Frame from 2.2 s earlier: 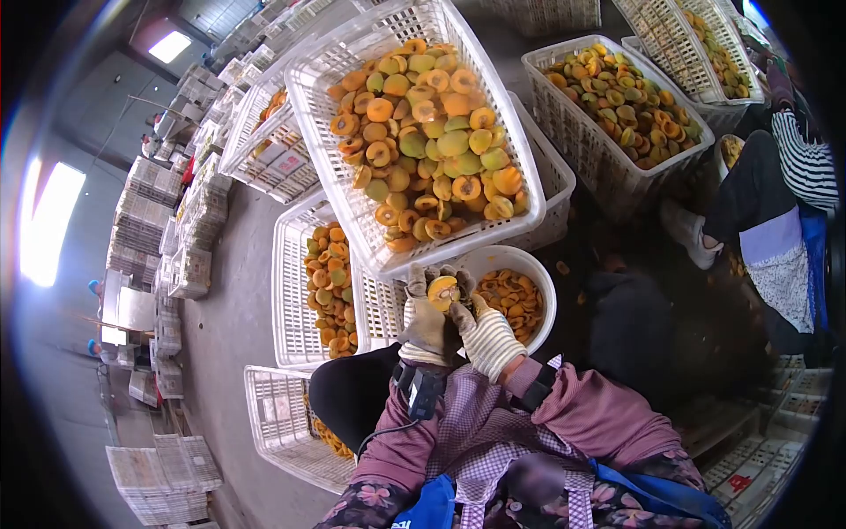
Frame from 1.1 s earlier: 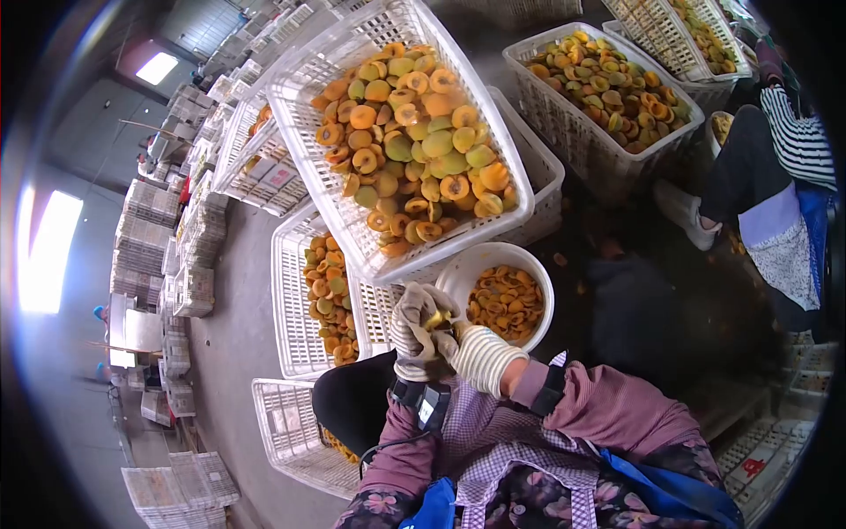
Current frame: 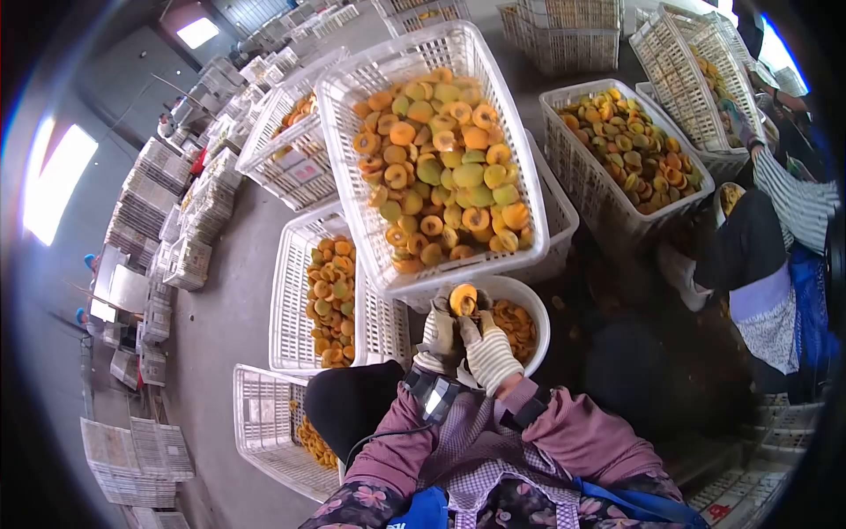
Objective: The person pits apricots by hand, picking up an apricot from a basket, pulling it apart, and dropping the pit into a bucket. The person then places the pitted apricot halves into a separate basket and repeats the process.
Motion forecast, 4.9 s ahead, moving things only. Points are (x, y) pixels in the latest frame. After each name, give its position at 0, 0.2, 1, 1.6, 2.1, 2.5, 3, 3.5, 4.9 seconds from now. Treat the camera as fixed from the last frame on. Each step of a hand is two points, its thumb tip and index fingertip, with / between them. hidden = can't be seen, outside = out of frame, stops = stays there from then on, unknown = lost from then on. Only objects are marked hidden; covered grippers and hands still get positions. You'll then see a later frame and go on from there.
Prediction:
pitting knife with dark handle: (473, 325) (467, 332) (461, 352) (460, 375) (470, 358) hidden hidden hidden (479, 347)
apricot half: (463, 300) (454, 313) (447, 338) (340, 277) hidden hidden hidden hidden hidden
apricot half: hidden hidden hidden hidden hidden (466, 300) (455, 325) (459, 326) hidden
left hand: (448, 288)/(470, 289) (450, 310)/(455, 301) (440, 321)/(456, 329) (380, 276)/(379, 266) (445, 255)/(441, 239) (450, 287)/(458, 279) (437, 313)/(458, 314) (438, 314)/(455, 310) (420, 248)/(412, 232)
right hand: (463, 323)/(468, 316) (461, 330)/(473, 322) (447, 356)/(454, 351) (457, 347)/(453, 375) (472, 321)/(462, 341) (475, 320)/(468, 324) (460, 339)/(467, 335) (459, 346)/(455, 343) (468, 323)/(469, 316)

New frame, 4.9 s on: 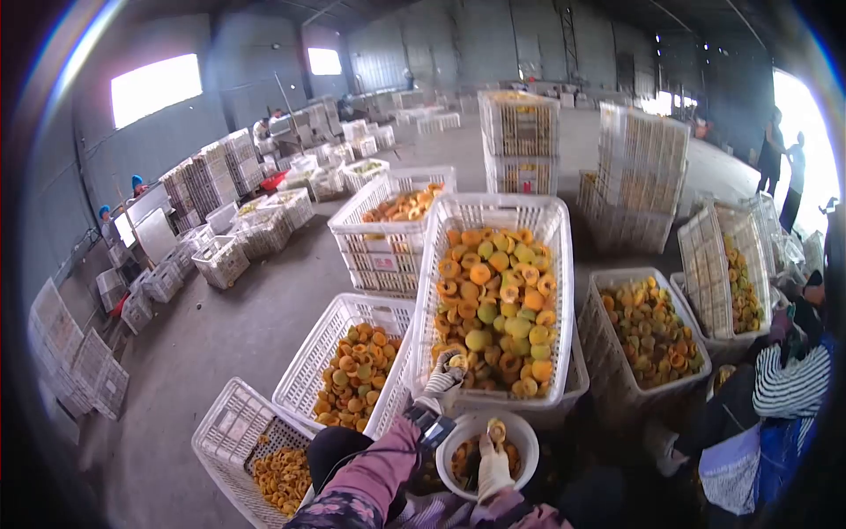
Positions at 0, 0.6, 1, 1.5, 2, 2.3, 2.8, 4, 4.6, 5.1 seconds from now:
pitting knife with dark handle: (484, 456) hidden hidden hidden hidden hidden (470, 471) (484, 454) (481, 441) (469, 454)
apricot half: (456, 361) (477, 429) (486, 435) (485, 440) (474, 444) (467, 459) hidden hidden hidden hidden
apricot half: hidden hidden hidden hidden hidden hidden hidden (470, 372) (470, 431) (470, 438)
left hand: (461, 369)/(459, 354) (463, 420)/(477, 417) (474, 423)/(480, 423) (471, 430)/(476, 422) (467, 427)/(481, 429) (482, 438)/(482, 453) (467, 371)/(466, 358) (464, 369)/(467, 357) (458, 413)/(474, 419) (470, 421)/(483, 429)
right hand: (484, 435)/(483, 432) (467, 446)/(476, 436) (480, 439)/(482, 429) (484, 438)/(467, 434) (466, 455)/(466, 450) (456, 464)/(450, 464) (481, 442)/(470, 456) (486, 435)/(477, 437) (472, 443)/(480, 438) (461, 458)/(464, 454)

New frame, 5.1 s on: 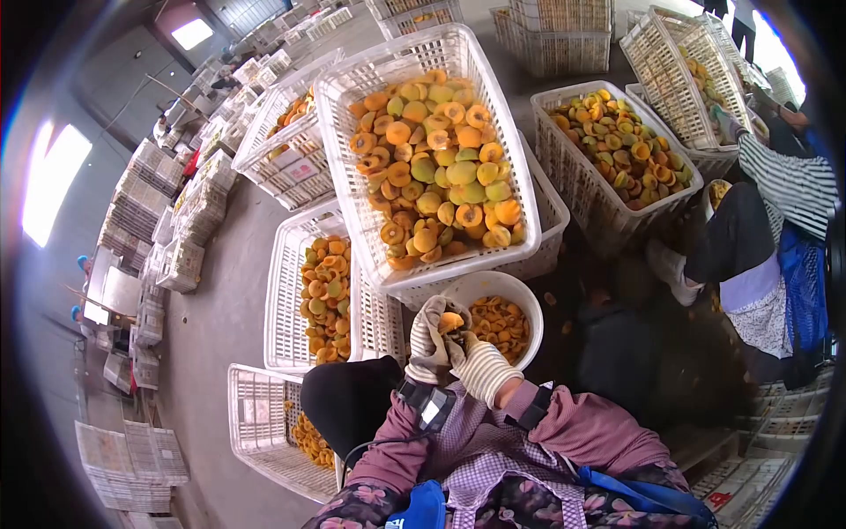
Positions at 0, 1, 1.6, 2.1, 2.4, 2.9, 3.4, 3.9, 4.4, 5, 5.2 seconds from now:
pitting knife with dark handle: (460, 340) (459, 354) (462, 325) (460, 336) (459, 343) (457, 354) (460, 319) (459, 323) (455, 333) (452, 366) (462, 353)
apricot half: hidden hidden (447, 312) (450, 321) (447, 339) hidden hidden hidden hidden hidden hidden
apricot half: hidden hidden hidden hidden hidden hidden (449, 285) (449, 307) (445, 315) (403, 295) hidden
left hand: (435, 307)/(456, 310) (430, 234)/(418, 221) (422, 289)/(445, 293) (439, 289)/(457, 310) (451, 302)/(463, 322) (445, 252)/(432, 236) (429, 271)/(447, 268) (431, 297)/(453, 300) (437, 303)/(451, 305) (395, 296)/(420, 297) (389, 248)/(393, 236)
right hand: (451, 348)/(455, 341) (454, 322)/(448, 336) (453, 329)/(467, 314) (450, 343)/(461, 329) (442, 355)/(445, 351) (456, 323)/(450, 346) (452, 320)/(455, 314) (451, 323)/(469, 320) (446, 337)/(457, 331) (446, 342)/(444, 369) (463, 326)/(456, 349)

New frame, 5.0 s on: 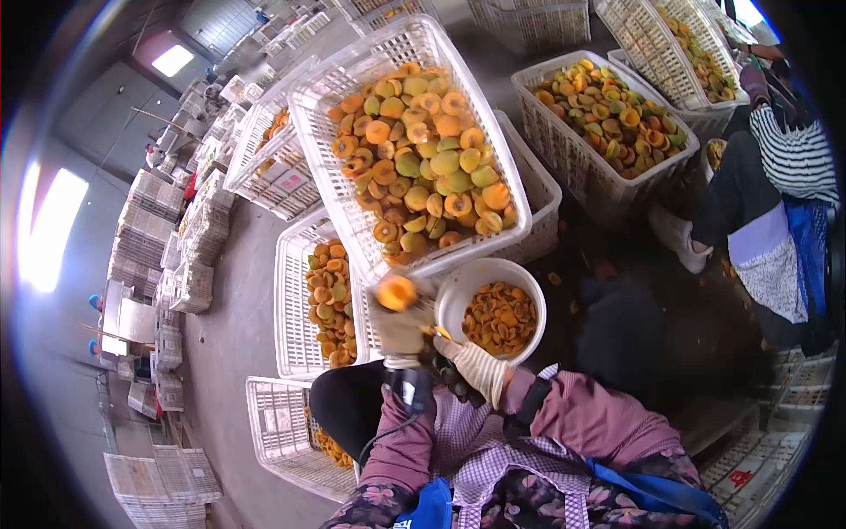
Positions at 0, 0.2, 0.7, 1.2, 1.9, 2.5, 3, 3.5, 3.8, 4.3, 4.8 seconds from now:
pitting knife with dark handle: (448, 360) (459, 345) (458, 295) (454, 314) (456, 321) (457, 327) (455, 313) (458, 318) hidden hidden hidden
apricot half: hidden hidden (444, 267) (440, 299) (446, 326) hidden hidden hidden hidden hidden hidden
apricot half: hidden hidden hidden hidden hidden hidden (446, 297) (450, 303) (444, 307) (439, 319) hidden
left hand: (387, 295)/(412, 292) (379, 247)/(383, 234) (431, 256)/(437, 248) (413, 287)/(437, 283) (448, 320)/(460, 318) (417, 234)/(414, 222) (432, 288)/(448, 284) (430, 287)/(445, 288) (431, 295)/(441, 294) (476, 297)/(477, 288) (449, 310)/(449, 294)
right hand: (439, 336)/(441, 363) (457, 318)/(453, 341) (455, 297)/(459, 296) (449, 317)/(463, 307) (434, 352)/(434, 352) (456, 305)/(450, 320) (450, 311)/(463, 300) (450, 319)/(463, 305) (447, 326)/(459, 304) (436, 344)/(443, 345) (432, 356)/(426, 351)

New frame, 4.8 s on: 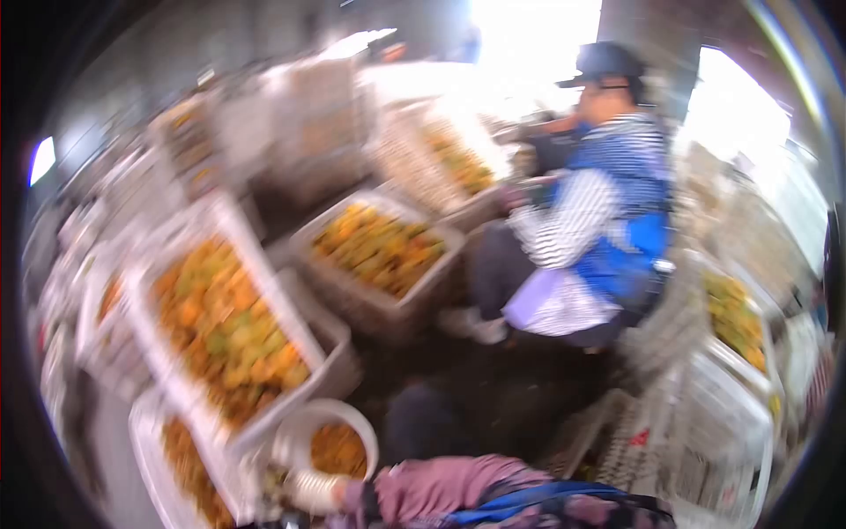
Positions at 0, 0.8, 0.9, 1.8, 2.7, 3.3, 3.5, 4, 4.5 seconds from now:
pitting knife with dark handle: hidden (293, 469) (292, 468) (296, 470) (288, 462) (291, 487) (297, 481) (293, 455) (287, 459)
apricot half: hidden hidden hidden hidden (275, 454) (237, 448) hidden hidden hidden
apricot half: hidden hidden hidden hidden hidden hidden hidden (276, 432) (274, 451)
left hand: (279, 453)/(274, 441) (220, 391)/(214, 379) (220, 391)/(214, 379) (244, 418)/(228, 404) (258, 443)/(274, 443) (235, 443)/(239, 447) (233, 429)/(223, 416) (259, 430)/(268, 422) (267, 448)/(263, 440)
right hand: (285, 492)/(279, 490) (282, 447)/(289, 469) (281, 447)/(288, 467) (285, 454)/(289, 467) (283, 465)/(293, 455) (276, 474)/(286, 495) (283, 458)/(290, 479) (284, 449)/(286, 447) (281, 462)/(290, 456)

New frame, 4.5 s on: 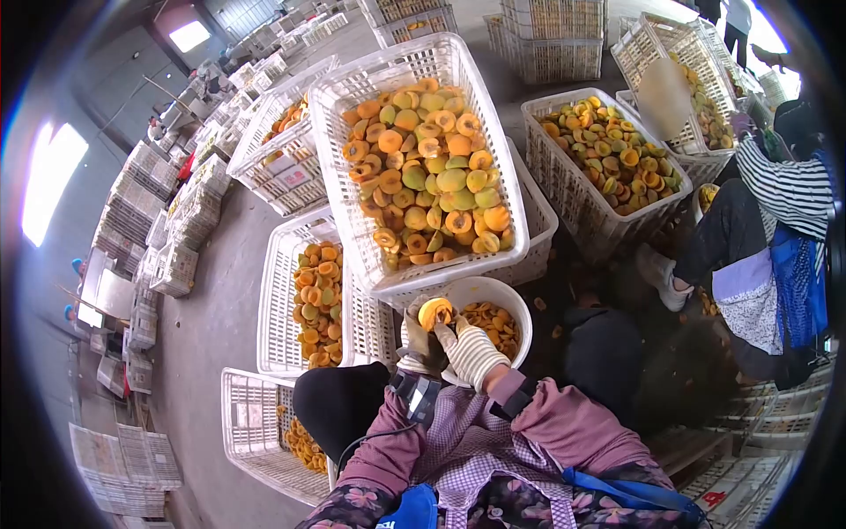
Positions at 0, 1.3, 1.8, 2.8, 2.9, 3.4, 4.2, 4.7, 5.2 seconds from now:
pitting knife with dark handle: (446, 327) (451, 340) (458, 323) (452, 357) (449, 350) (452, 341) (452, 323) (458, 333) (438, 359)
apricot half: hidden hidden hidden hidden hidden hidden (445, 308) (453, 318) (438, 342)
left hand: (429, 308)/(428, 297) (414, 236)/(412, 229) (424, 292)/(447, 293) (416, 249)/(408, 235) (433, 261)/(423, 244) (428, 261)/(419, 242) (442, 305)/(448, 297) (447, 319)/(443, 300) (426, 311)/(442, 328)
right hand: (439, 328)/(448, 325) (449, 321)/(443, 328) (450, 326)/(463, 314) (451, 329)/(445, 350) (448, 326)/(443, 347) (454, 315)/(447, 334) (446, 322)/(455, 319) (456, 336)/(469, 334) (429, 357)/(428, 357)

